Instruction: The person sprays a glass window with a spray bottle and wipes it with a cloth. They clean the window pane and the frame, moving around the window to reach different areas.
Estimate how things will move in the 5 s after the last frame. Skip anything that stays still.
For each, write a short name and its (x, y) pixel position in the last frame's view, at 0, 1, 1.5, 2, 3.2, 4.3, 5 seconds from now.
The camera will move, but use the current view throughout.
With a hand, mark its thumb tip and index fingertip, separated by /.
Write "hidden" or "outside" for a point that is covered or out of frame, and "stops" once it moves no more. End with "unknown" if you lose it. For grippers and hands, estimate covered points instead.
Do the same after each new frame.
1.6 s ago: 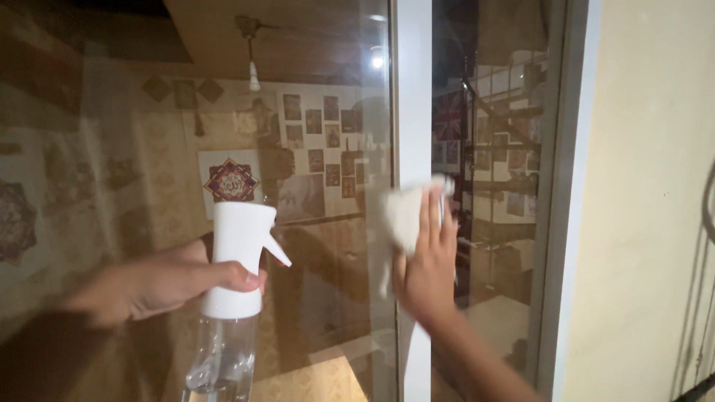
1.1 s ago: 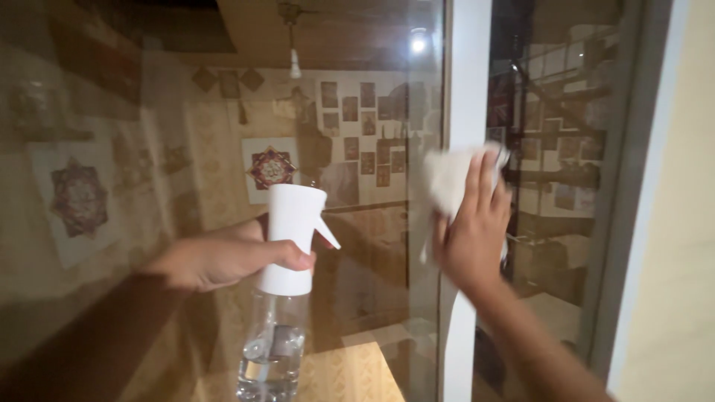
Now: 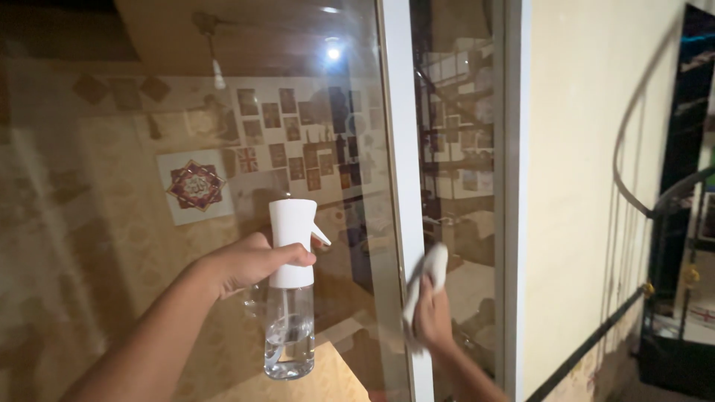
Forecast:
clear spray bottle with white top: (292, 288) (248, 276) (259, 284) (293, 367) outside outside outside
off-white striped cloth: (426, 285) (417, 324) (418, 308) (400, 285) (395, 331) (433, 394) (413, 390)
left hand: (309, 258)/(322, 251) (262, 246)/(270, 254) (271, 257)/(268, 241) (320, 336)/(310, 303) outside/(329, 358) (323, 396)/(331, 354) outside/(350, 365)
right hand: (427, 277)/(415, 283) (412, 321)/(418, 314) (420, 303)/(414, 300) (380, 317)/(377, 273) (381, 362)/(384, 322) outside/(425, 394) outside

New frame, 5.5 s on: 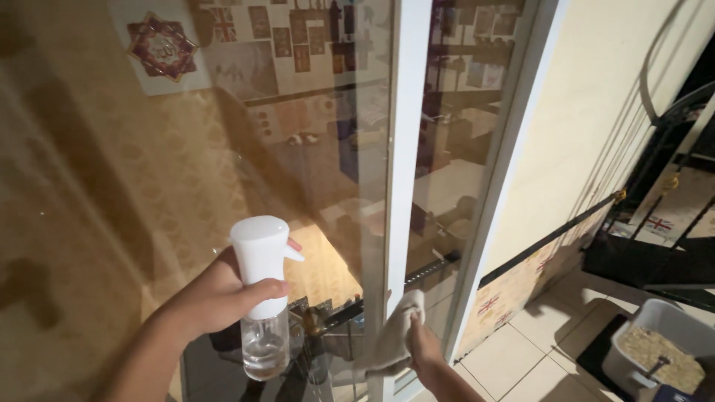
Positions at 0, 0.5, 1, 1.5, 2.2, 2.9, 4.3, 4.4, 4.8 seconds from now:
clear spray bottle with white top: (264, 304) (285, 290) (302, 277) (293, 246) (324, 147) (313, 7) outside outside outside
off-white striped cloth: (397, 333) (406, 242) (369, 247) (363, 255) (367, 190) (360, 133) outside outside outside
left hand: (289, 289)/(301, 255) (315, 279)/(309, 249) (323, 263)/(328, 238) (313, 234)/(314, 203) (347, 125)/(338, 109) outside outside outside outside
right hand: (416, 314)/(406, 326) (428, 240)/(412, 236) (367, 249)/(376, 243) (366, 247)/(368, 241) (359, 195)/(377, 172) (361, 123)/(366, 121) outside outside outside

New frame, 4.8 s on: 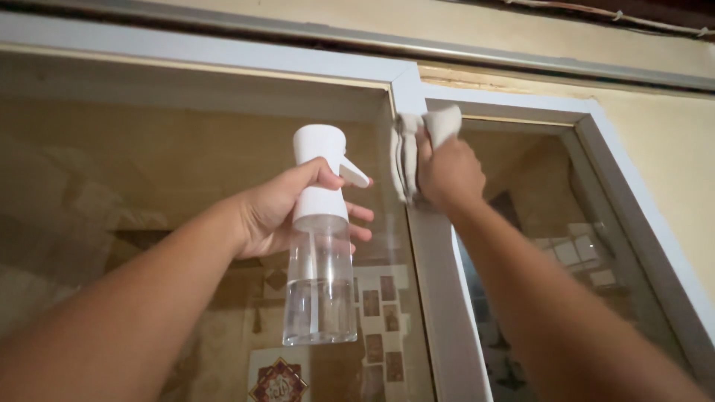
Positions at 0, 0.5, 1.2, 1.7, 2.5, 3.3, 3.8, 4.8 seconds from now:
clear spray bottle with white top: (321, 230) (319, 238) (309, 249) (349, 293) outside hidden hidden hidden
off-white striped cloth: (422, 145) (438, 256) (434, 337) outside outside hidden hidden hidden
left hand: (343, 180)/(354, 189) (335, 190)/(369, 195) (330, 209)/(354, 211) (369, 250)/(396, 232) outside unknown
right hand: (417, 133)/(441, 159) (437, 234)/(452, 254) (439, 317)/(451, 315) outside outside unknown

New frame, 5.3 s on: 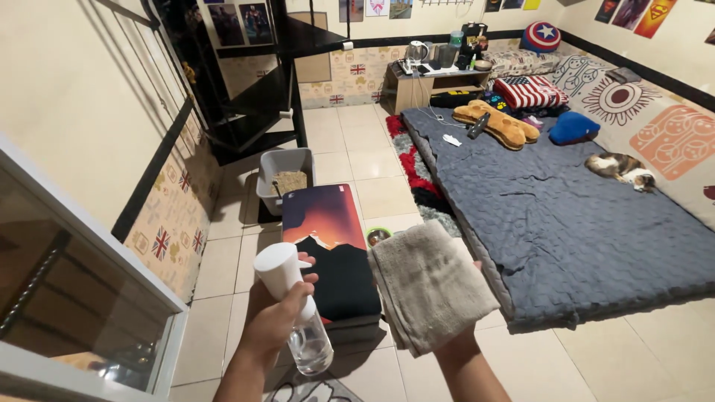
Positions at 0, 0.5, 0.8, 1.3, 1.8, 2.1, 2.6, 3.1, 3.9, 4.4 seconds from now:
clear spray bottle with white top: (298, 314) (302, 353) (277, 334) (265, 282) (256, 261) (260, 242) (268, 214) (244, 212) (177, 215) (122, 229)
off-white striped cloth: (430, 286) (286, 274) (268, 260) (272, 230) (217, 180) (247, 167) (298, 158) (288, 143) (265, 205) (227, 207)
left hand: (313, 287)/(312, 261) (318, 297)/(314, 264) (296, 290)/(298, 287) (281, 268)/(281, 266) (266, 206)/(262, 198) (275, 199)/(268, 187) (278, 196)/(269, 196) (234, 188)/(220, 178) (147, 190)/(130, 197) (87, 206)/(69, 212)
right hand: (434, 263)/(400, 240) (296, 256)/(282, 231) (285, 280)/(270, 233) (282, 212)/(277, 224) (232, 187)/(215, 174) (270, 189)/(247, 149) (314, 139)/(296, 150) (335, 121)/(290, 134) (278, 183)/(259, 196) (238, 181)/(227, 199)

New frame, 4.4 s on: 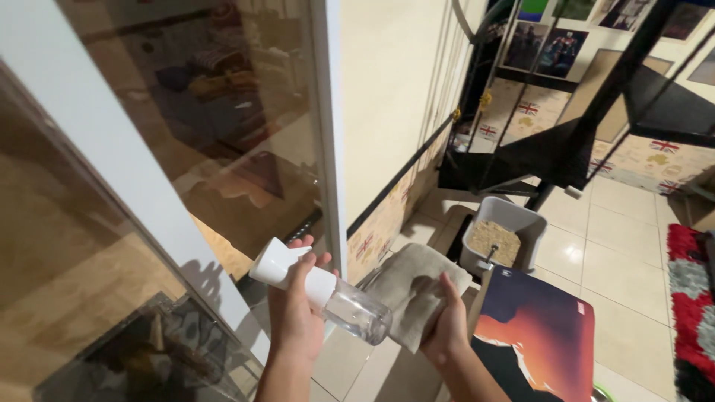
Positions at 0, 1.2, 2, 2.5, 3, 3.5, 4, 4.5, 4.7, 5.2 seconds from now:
clear spray bottle with white top: (322, 290) (306, 212) (336, 136) (276, 60) outside outside outside outside outside outside
off-white striped cloth: (413, 293) (349, 225) (372, 172) (374, 113) outside outside outside outside outside outside
left hand: (312, 256)/(300, 248) (324, 184)/(302, 155) (354, 117)/(336, 122) (293, 38)/(289, 7) outside outside outside outside outside outside
right hand: (441, 275)/(418, 283) (357, 206)/(327, 207) (384, 150)/(360, 155) (401, 93)/(382, 98) outside outside outside outside outside outside

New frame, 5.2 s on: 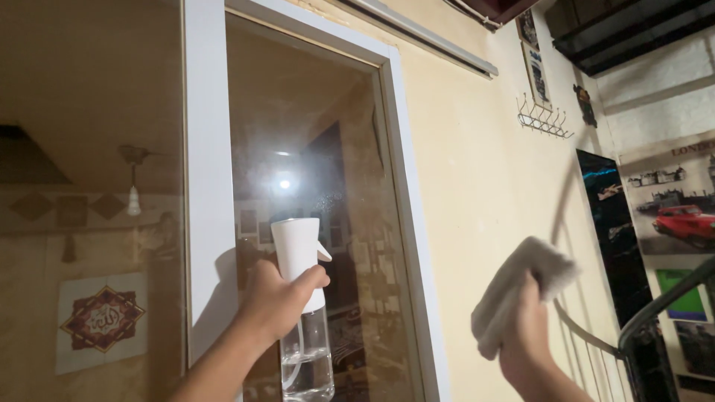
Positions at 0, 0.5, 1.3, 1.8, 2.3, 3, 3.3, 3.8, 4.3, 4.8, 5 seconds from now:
clear spray bottle with white top: (304, 310) (226, 281) (112, 247) (122, 240) (150, 246) (102, 223) (27, 216) (46, 196) (59, 190) (33, 176) (35, 174)
off-white striped cloth: (521, 290) (426, 222) (299, 168) (274, 178) (285, 185) (200, 276) (180, 208) (195, 193) (191, 151) (153, 194) (153, 261)
left hand: (323, 278)/(318, 287) (251, 247)/(242, 245) (135, 217)/(166, 193) (147, 208)/(171, 191) (178, 215)/(177, 219) (136, 187)/(144, 192) (67, 175)/(85, 184) (82, 157)/(111, 158) (93, 152)/(124, 156) (66, 142)/(103, 147) (67, 140)/(100, 149)
right hand: (511, 292)/(489, 299) (400, 224)/(414, 223) (266, 177)/(286, 143) (253, 211)/(238, 160) (282, 222)/(253, 174) (212, 320)/(151, 296) (194, 247)/(135, 202) (172, 239)/(140, 179) (190, 188)/(146, 136) (126, 242)/(100, 178) (154, 311)/(83, 263)

